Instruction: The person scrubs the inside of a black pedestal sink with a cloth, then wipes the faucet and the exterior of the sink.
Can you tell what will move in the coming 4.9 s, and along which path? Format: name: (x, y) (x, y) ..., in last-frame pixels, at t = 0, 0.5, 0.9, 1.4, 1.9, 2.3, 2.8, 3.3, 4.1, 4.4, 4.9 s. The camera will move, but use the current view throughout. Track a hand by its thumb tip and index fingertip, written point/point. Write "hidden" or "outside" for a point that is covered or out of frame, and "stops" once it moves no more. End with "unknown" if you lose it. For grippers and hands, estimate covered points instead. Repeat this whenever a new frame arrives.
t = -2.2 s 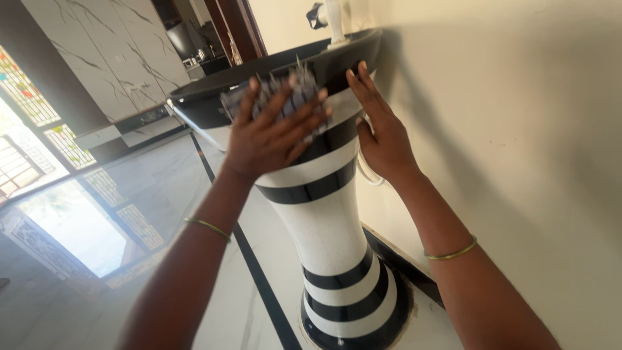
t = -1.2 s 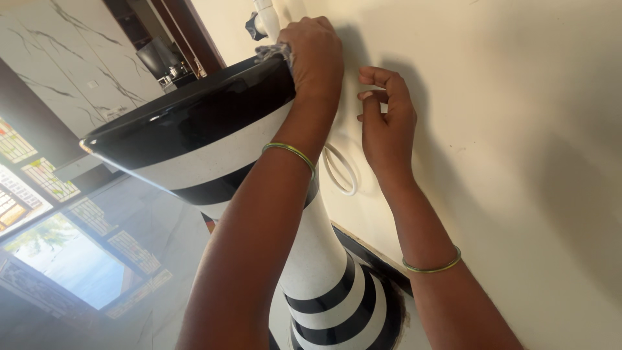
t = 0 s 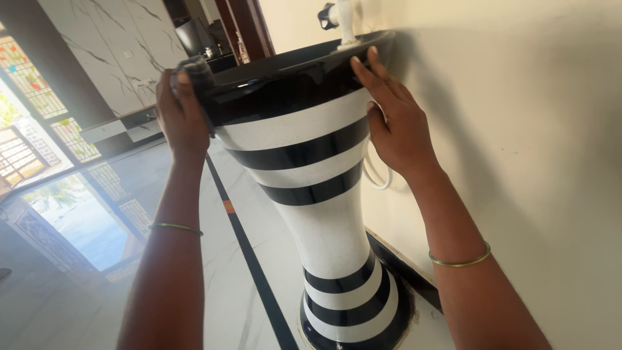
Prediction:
blue-grey striped cloth: (195, 86) (259, 86) (353, 65) (355, 182) (310, 106) (307, 108) (317, 118) (347, 224) (295, 157) (307, 220) (272, 164)
left hand: (181, 78)/(186, 72) (308, 105)/(301, 72) (370, 101)/(387, 62) (369, 206)/(365, 180) (341, 140)/(353, 117) (312, 160)/(320, 141) (310, 158)/(293, 132) (336, 244)/(339, 240) (302, 186)/(292, 161) (315, 252)/(297, 223) (282, 193)/(251, 159)
right hand: (375, 106)/(357, 63) (405, 89)/(383, 64) (429, 88)/(410, 63) (416, 107)/(394, 86) (373, 102)/(360, 79) (336, 143)/(311, 126) (327, 145)/(316, 121) (352, 240)/(349, 235) (306, 183)/(295, 163) (315, 241)/(302, 227) (279, 175)/(265, 162)

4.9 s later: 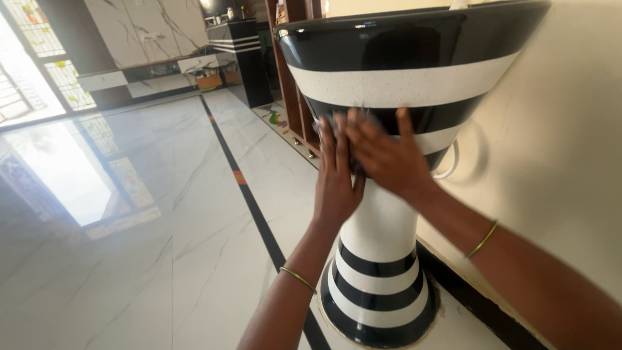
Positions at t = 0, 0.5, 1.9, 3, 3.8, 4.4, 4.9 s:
blue-grey striped cloth: (354, 134) (319, 64) (418, 78) (537, 36) (476, 34) (423, 44) (537, 13)
left hand: (357, 167)/(337, 124) (325, 121)/(297, 86) (385, 118)/(386, 63) (384, 103)/(367, 60) (326, 19)/(322, 48) (311, 21)/(307, 55) (312, 25)/(317, 54)
right hand: (358, 147)/(344, 131) (310, 102)/(297, 77) (406, 107)/(426, 59) outside (479, 11)/(486, 14) (416, 44)/(431, 21) outside/(529, 10)

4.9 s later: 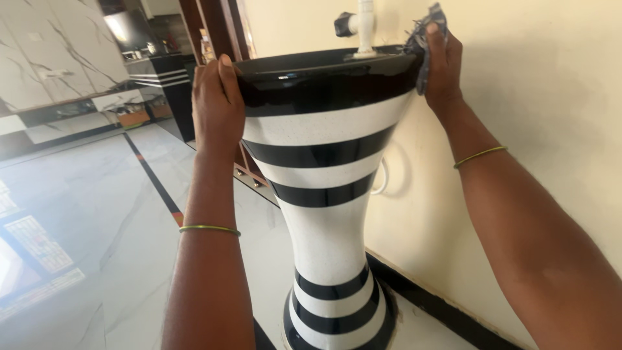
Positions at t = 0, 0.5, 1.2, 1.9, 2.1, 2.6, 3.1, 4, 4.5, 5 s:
blue-grey striped cloth: (426, 44) (321, 55) (312, 83) (419, 73) (420, 76) (397, 51) (362, 68) (341, 151) (296, 65) (310, 190)
left hand: (224, 55)/(235, 83) (237, 53)/(248, 69) (239, 65)/(250, 80) (244, 75)/(258, 102) (242, 71)/(258, 96) (239, 54)/(250, 84) (233, 52)/(238, 81) (241, 51)/(251, 59) stops
right hand: (436, 24)/(420, 41) (277, 51)/(303, 57) (297, 81)/(324, 74) (402, 66)/(423, 77) (410, 71)/(429, 81) (385, 40)/(397, 67) (354, 98)/(358, 43) (329, 174)/(321, 144) (303, 92)/(264, 67) (307, 202)/(284, 192)

